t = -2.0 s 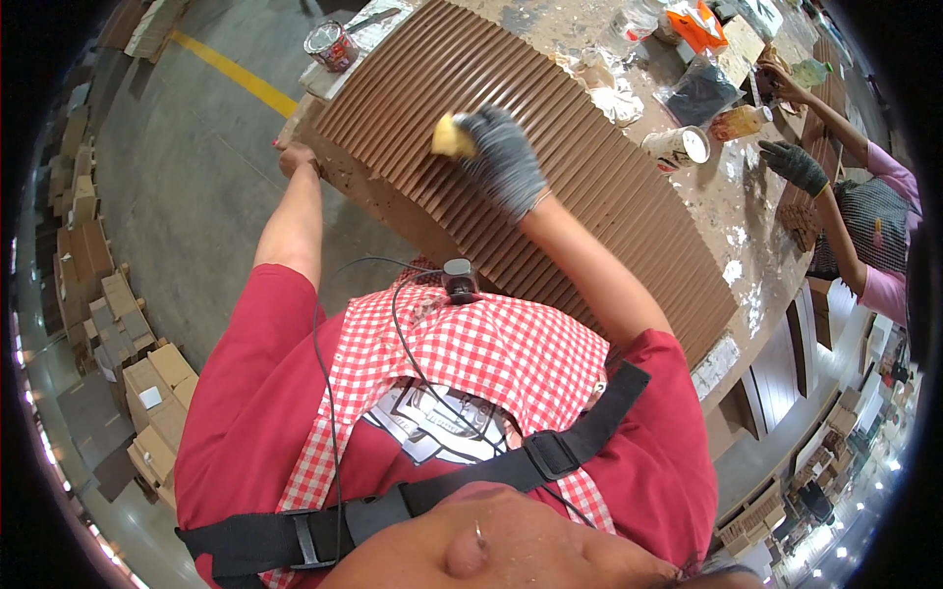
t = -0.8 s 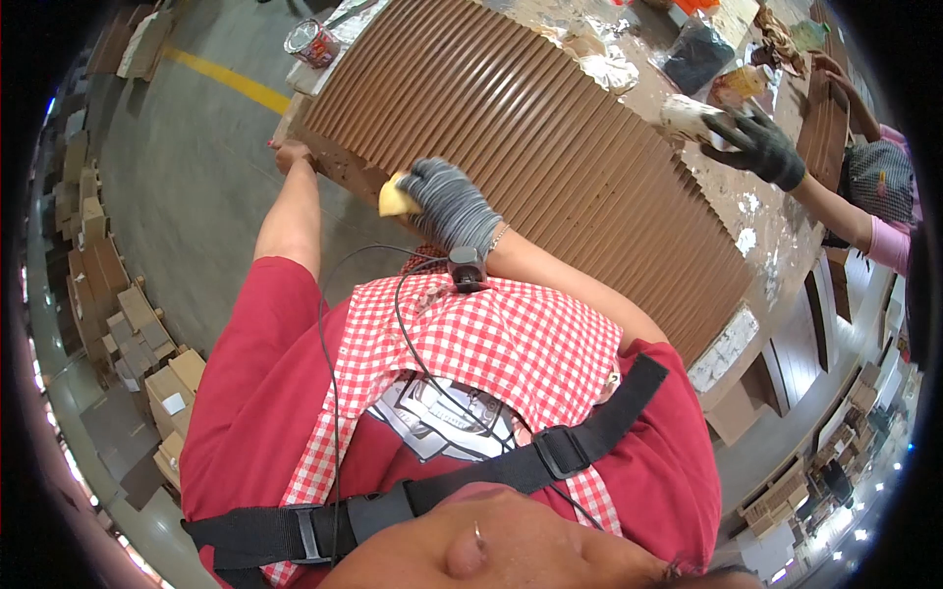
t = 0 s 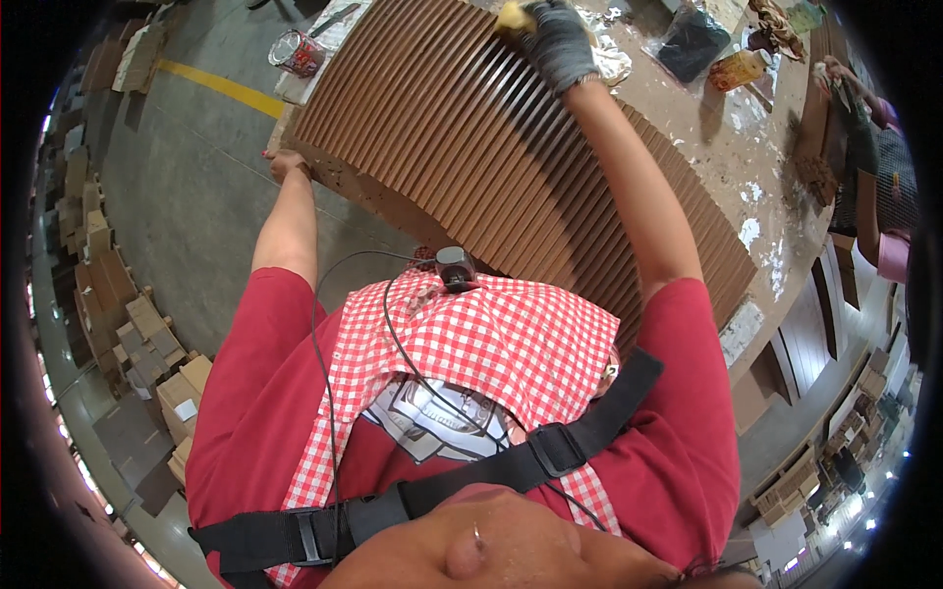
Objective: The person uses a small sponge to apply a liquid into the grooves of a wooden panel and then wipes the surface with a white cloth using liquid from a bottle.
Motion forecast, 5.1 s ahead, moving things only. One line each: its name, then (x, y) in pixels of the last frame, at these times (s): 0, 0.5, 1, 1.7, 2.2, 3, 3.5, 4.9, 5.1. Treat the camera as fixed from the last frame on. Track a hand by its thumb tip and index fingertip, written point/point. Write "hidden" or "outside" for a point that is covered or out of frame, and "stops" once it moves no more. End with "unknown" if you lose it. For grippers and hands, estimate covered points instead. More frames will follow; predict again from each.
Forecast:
small yellow sponge: (513, 19) (506, 46) (396, 219) (535, 35) (525, 50) (416, 199) (538, 49) (513, 58) (457, 132)
right hand: (507, 31)/(524, 13) (497, 62)/(514, 45) (408, 235)/(397, 197) (527, 44)/(547, 27) (517, 60)/(534, 45) (429, 214)/(420, 179) (538, 58)/(551, 44) (509, 73)/(519, 57) (465, 144)/(466, 119)

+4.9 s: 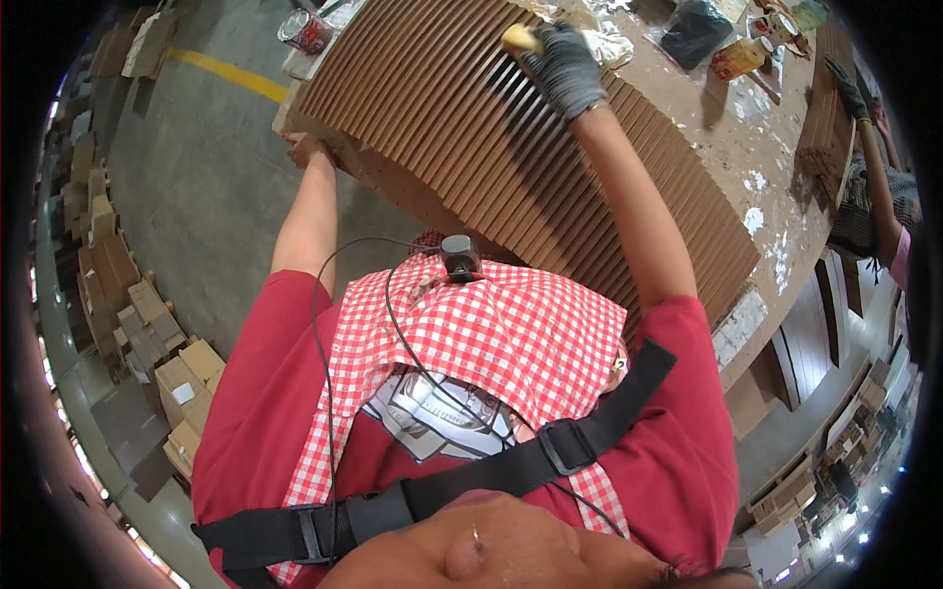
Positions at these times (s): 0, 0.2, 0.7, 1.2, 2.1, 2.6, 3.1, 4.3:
small yellow sponge: (519, 40) (458, 113) (426, 191) (482, 155) (521, 80) (430, 193) (512, 82) (470, 215)
right hand: (514, 55)/(524, 39) (467, 126)/(468, 99) (427, 208)/(426, 163) (491, 165)/(484, 132) (523, 94)/(526, 74) (437, 216)/(435, 184) (520, 89)/(520, 68) (475, 231)/(469, 189)

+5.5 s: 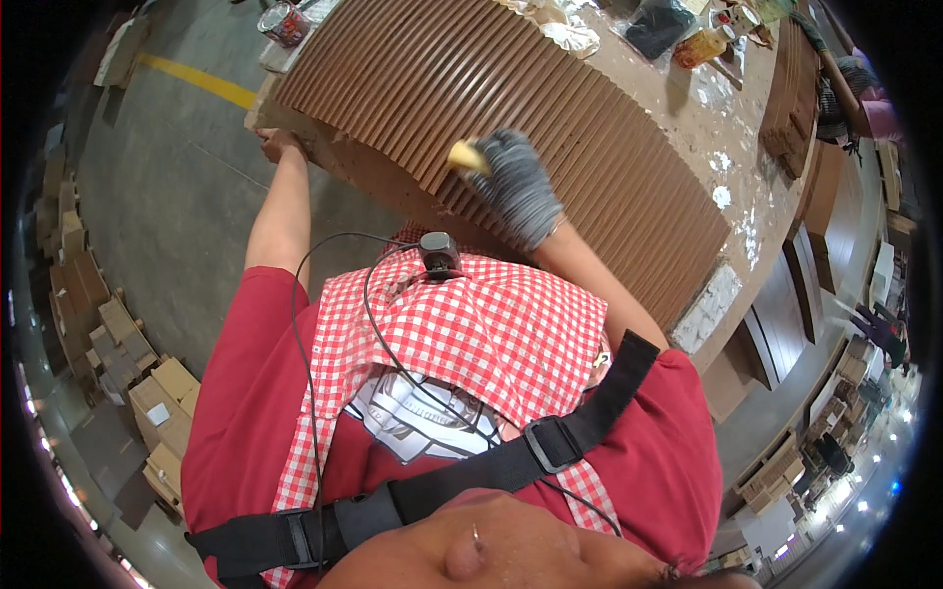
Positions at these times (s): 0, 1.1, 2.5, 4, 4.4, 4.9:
small yellow sponge: (467, 158) (583, 38) (545, 98) (608, 92) (525, 198) (588, 95)
right hand: (463, 172)/(471, 146) (572, 47)/(588, 28) (541, 108)/(552, 91) (611, 96)/(622, 74) (522, 212)/(533, 180) (583, 107)/(597, 85)

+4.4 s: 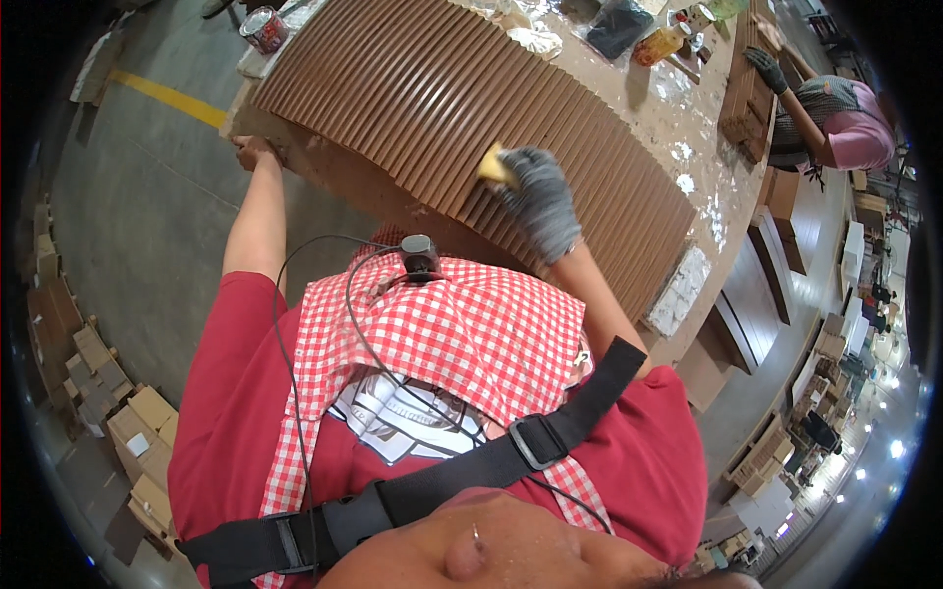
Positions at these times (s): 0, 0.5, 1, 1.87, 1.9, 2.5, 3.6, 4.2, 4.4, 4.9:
small yellow sponge: (495, 166) (550, 70) (491, 144) (591, 128) (599, 119) (548, 131) (572, 137) (576, 130) (596, 79) (508, 228)
right hand: (493, 180)/(501, 149) (546, 81)/(558, 62) (488, 158)/(498, 140) (591, 136)/(581, 124) (594, 121)/(595, 110) (542, 142)/(553, 119) (564, 145)/(579, 126) (567, 146)/(583, 123) (587, 85)/(602, 74) (507, 236)/(511, 207)

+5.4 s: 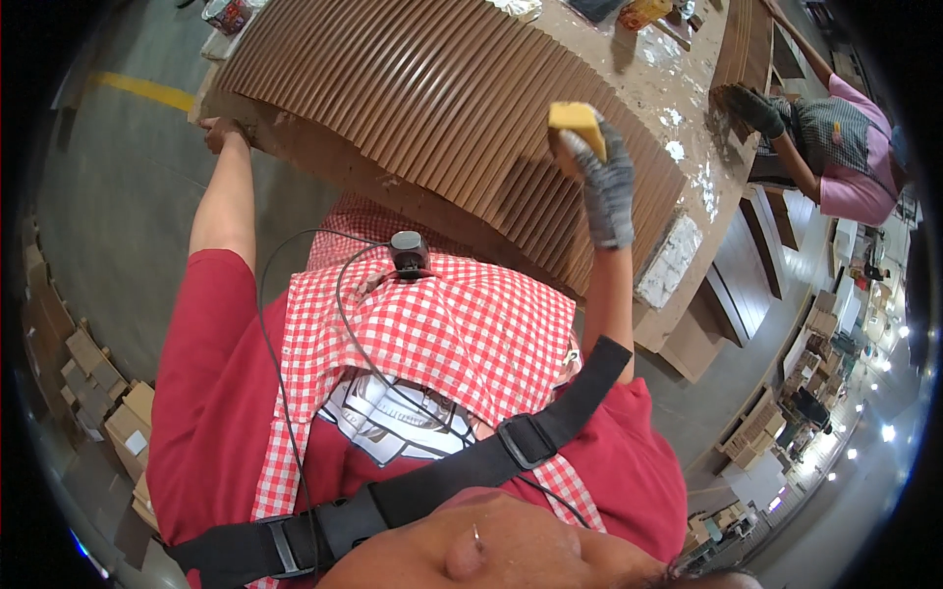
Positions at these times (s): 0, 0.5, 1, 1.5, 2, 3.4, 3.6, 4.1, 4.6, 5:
small yellow sponge: (575, 128) (554, 47) (500, 106) (467, 187) (617, 170) (633, 154) (632, 151) (630, 142) (619, 146) (610, 68)
left hand: (202, 123)/(218, 134) (202, 124)/(219, 133) (203, 122)/(222, 131) (210, 117)/(222, 128) (212, 116)/(235, 123) (244, 102)/(257, 113) (243, 100)/(258, 112) (234, 107)/(239, 116) (282, 117)/(292, 130) (282, 103)/(289, 121)
right hand: (563, 140)/(580, 117) (541, 51)/(564, 35) (495, 119)/(507, 94) (466, 204)/(480, 163) (630, 172)/(618, 166) (644, 153)/(635, 149) (643, 149)/(634, 146) (641, 138)/(630, 137) (632, 144)/(626, 137) (604, 64)/(621, 56)

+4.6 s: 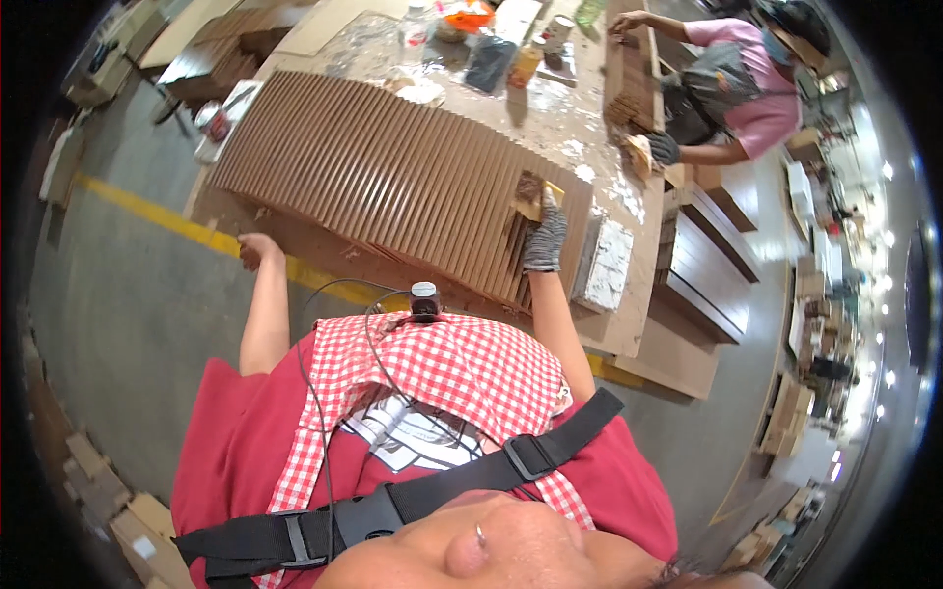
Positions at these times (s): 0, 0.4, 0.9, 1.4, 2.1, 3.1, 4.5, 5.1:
small yellow sponge: (535, 196) (508, 132) (460, 127) (394, 254) (415, 205) (401, 229) (460, 136) (383, 294)
left hand: (238, 239)/(248, 252) (237, 226)/(244, 243) (227, 232)/(232, 250) (215, 231)/(225, 246) (214, 231)/(223, 246) (215, 231)/(225, 246) (216, 228)/(219, 246) (202, 225)/(210, 242)
right hand: (544, 190)/(538, 186) (503, 130)/(515, 118) (456, 132)/(461, 118) (403, 263)/(394, 244) (423, 214)/(414, 190) (405, 241)/(401, 215) (455, 145)/(464, 130) (385, 306)/(374, 277)

